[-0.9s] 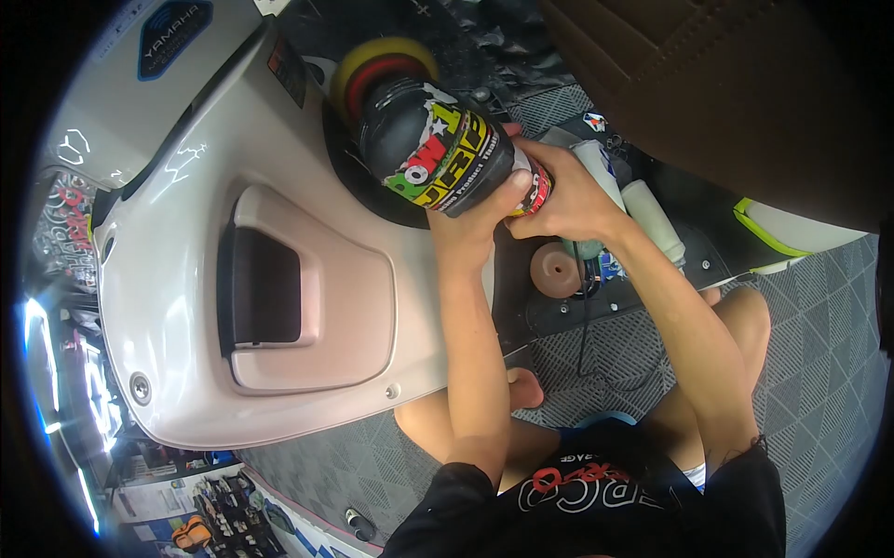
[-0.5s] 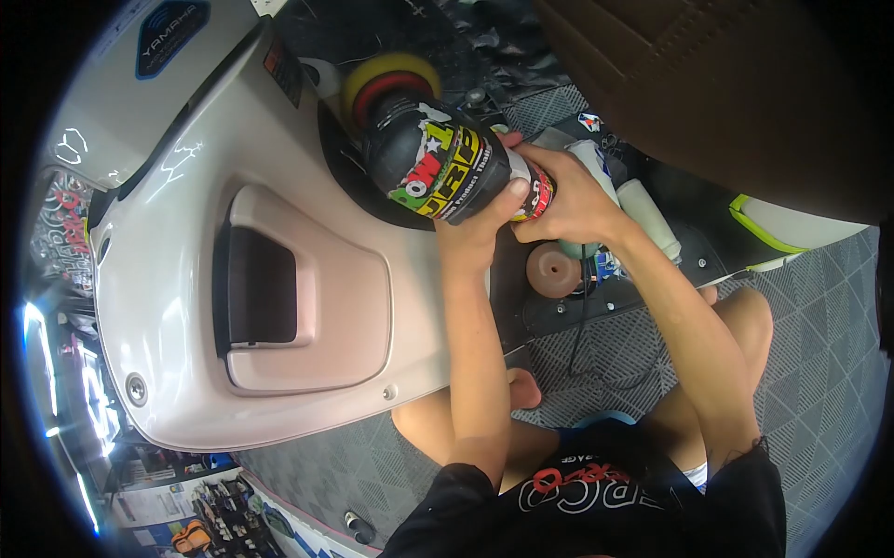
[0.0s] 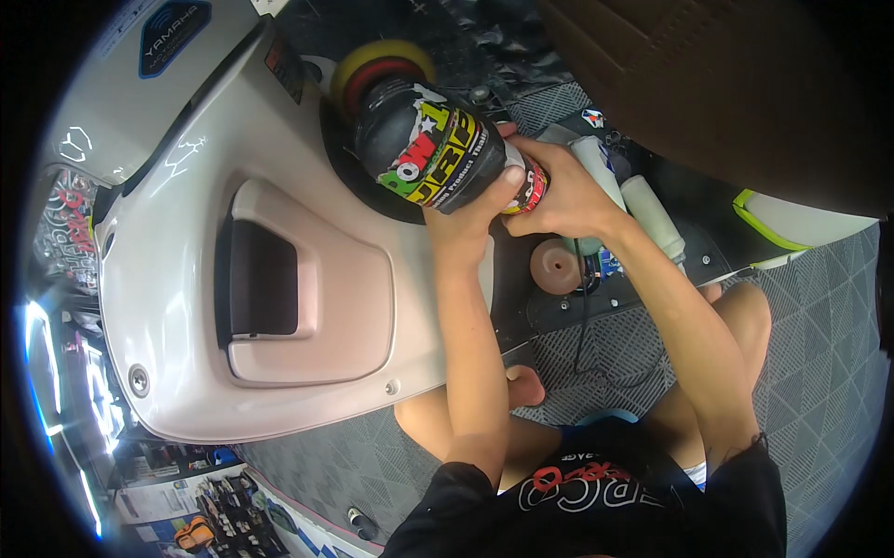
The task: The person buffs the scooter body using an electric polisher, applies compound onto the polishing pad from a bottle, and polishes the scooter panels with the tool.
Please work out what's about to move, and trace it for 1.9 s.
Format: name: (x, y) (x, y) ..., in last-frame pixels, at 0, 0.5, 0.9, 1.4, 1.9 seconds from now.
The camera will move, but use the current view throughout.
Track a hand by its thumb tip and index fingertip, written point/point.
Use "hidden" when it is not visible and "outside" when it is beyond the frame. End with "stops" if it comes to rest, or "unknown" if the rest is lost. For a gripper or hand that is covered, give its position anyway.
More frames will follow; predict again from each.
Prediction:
sticker-covered electric polisher with yellow pad: (432, 142) (439, 163) (465, 177) (462, 178) (488, 194)
left hand: (518, 170)/(482, 120) (522, 185)/(491, 135) (535, 198)/(513, 153) (534, 196)/(513, 152) (552, 210)/(537, 165)
right hand: (510, 224)/(495, 159) (526, 233)/(508, 168) (548, 244)/(527, 184) (544, 243)/(525, 187) (569, 244)/(548, 184)

